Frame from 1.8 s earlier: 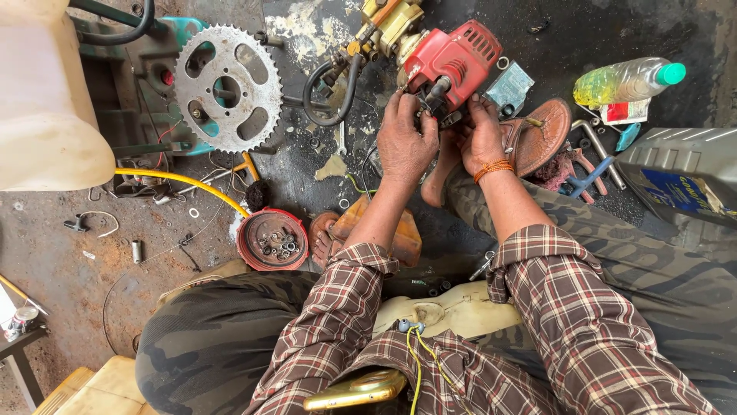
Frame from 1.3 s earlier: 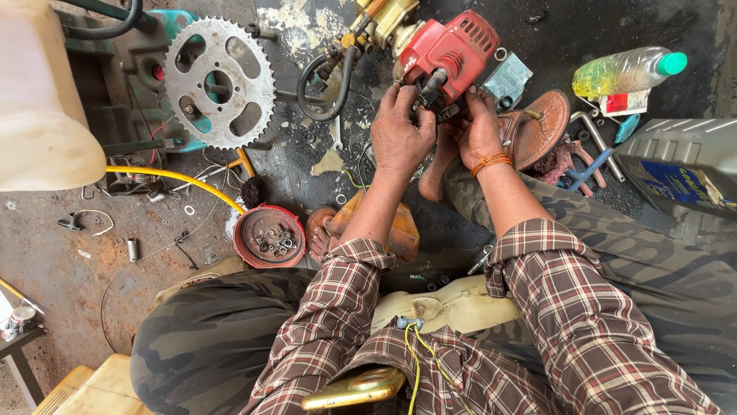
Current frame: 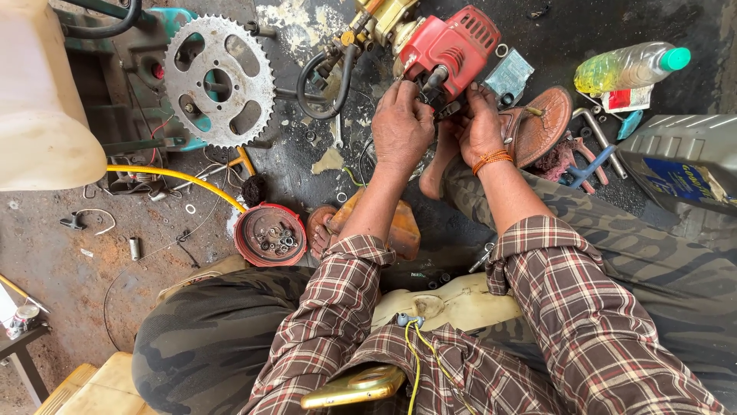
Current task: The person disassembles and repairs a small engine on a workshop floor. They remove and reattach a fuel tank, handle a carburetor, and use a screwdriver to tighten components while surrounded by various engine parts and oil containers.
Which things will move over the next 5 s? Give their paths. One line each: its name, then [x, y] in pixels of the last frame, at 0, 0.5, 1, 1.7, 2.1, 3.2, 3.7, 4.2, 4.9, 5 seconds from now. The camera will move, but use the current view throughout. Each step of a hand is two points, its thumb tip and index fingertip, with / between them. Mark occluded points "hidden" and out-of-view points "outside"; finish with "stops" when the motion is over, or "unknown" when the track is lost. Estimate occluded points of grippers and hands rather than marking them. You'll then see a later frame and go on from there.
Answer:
left hand: [418, 104]/[416, 94] [418, 102]/[416, 93] [418, 102]/[416, 95] [415, 100]/[404, 81] [415, 101]/[405, 82] [420, 102]/[414, 91] [429, 97]/[419, 103] unknown
right hand: [476, 83]/[468, 86] [476, 81]/[469, 84] [476, 83]/[469, 85] [477, 82]/[469, 85] [477, 82]/[469, 84] [483, 93]/[472, 92] [486, 98]/[465, 105] [485, 99]/[466, 105] [486, 90]/[469, 91] [486, 89]/[474, 86]

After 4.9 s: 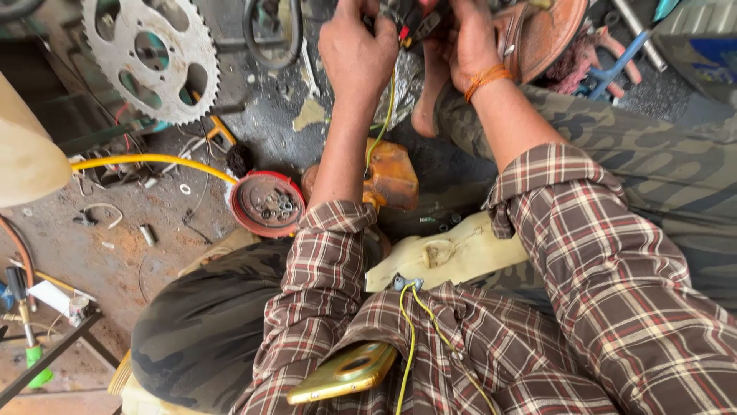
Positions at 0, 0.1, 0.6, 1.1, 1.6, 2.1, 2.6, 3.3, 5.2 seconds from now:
left hand: [379, 14]/[371, 12] [379, 17]/[371, 11] [378, 26]/[378, 19] [374, 28]/[377, 19] [394, 48]/[377, 21] [392, 44]/[376, 20] [377, 31]/[375, 22] [368, 31]/[352, 10] [351, 17]/[336, 20]
right hand: outside outside outside outside outside outside outside outside [608, 152]/[618, 137]

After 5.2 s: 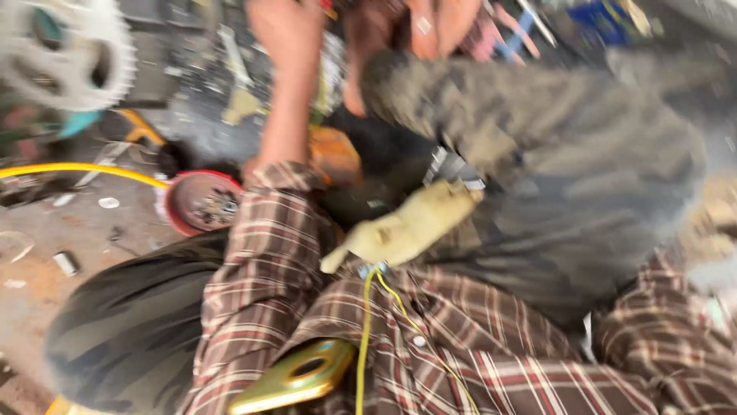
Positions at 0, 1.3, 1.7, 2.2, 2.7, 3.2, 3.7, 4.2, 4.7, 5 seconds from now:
green-handled screwdriver: hidden [418, 15] [421, 14] [442, 6] [416, 28] [421, 25] [420, 28] [420, 26] [422, 24] [414, 38]
right hand: [556, 111]/[562, 99] [430, 24]/[431, 7] [428, 23]/[433, 10] [452, 9]/outside [424, 38]/[428, 30] [427, 34]/[433, 23] [424, 39]/[431, 28] [423, 36]/[430, 25] [420, 33]/[435, 26] [415, 41]/[426, 44]

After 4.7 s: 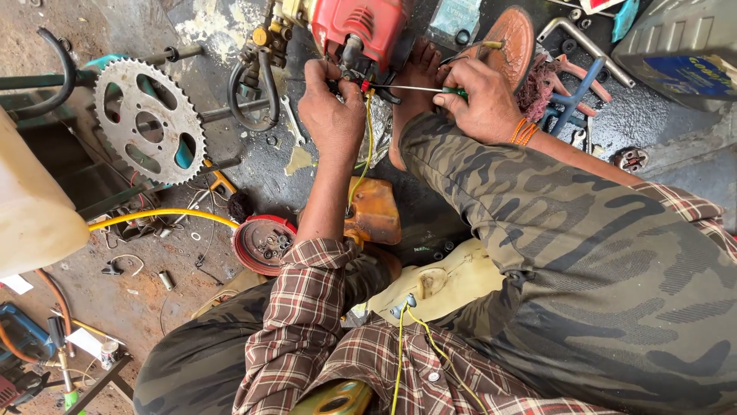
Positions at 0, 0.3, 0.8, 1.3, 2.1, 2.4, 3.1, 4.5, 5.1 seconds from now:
black and metal carburetor assembly: [354, 80] [356, 81] [355, 80] [353, 77] [353, 78] [353, 78] [354, 79] [345, 81] [331, 77]
green-handled screwdriver: [439, 90] [434, 98] [433, 95] [432, 95] [431, 97] [432, 96] [432, 97] [527, 212] [374, 106]
left hand: [341, 80]/[332, 75] [343, 81]/[333, 74] [342, 81]/[333, 75] [341, 80]/[331, 75] [341, 82]/[332, 76] [341, 81]/[333, 78] [342, 80]/[333, 76] [336, 81]/[321, 72] [353, 83]/[294, 58]
right hand: [437, 99]/[453, 91] [435, 101]/[448, 102] [434, 98]/[445, 100] [433, 101]/[445, 100] [433, 101]/[441, 102] [434, 100]/[442, 100] [434, 100]/[442, 102] [550, 228]/[565, 221] [374, 115]/[382, 100]

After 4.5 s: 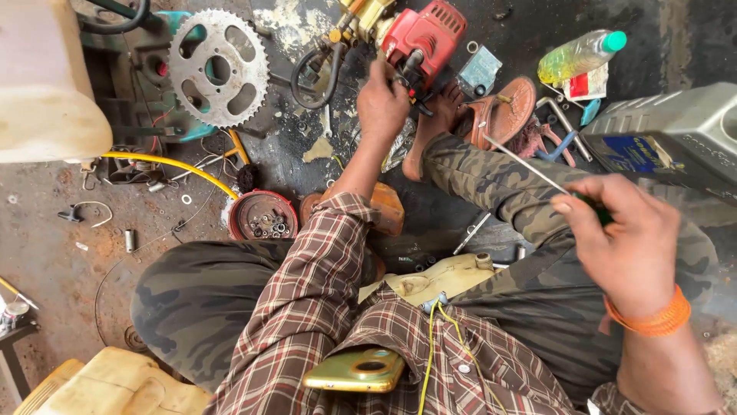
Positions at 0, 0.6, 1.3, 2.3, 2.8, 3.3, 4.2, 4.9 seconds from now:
green-handled screwdriver: [557, 187] [442, 95] [444, 98] [450, 94] [449, 96] [444, 99] stops
left hand: [397, 80]/[388, 69] [411, 85]/[371, 51] [413, 84]/[377, 55] stops
right hand: [573, 200]/[586, 195] [440, 101]/[449, 92] [443, 105]/[450, 97] [449, 101]/[455, 93] [449, 102]/[452, 93] [443, 105]/[447, 99] stops

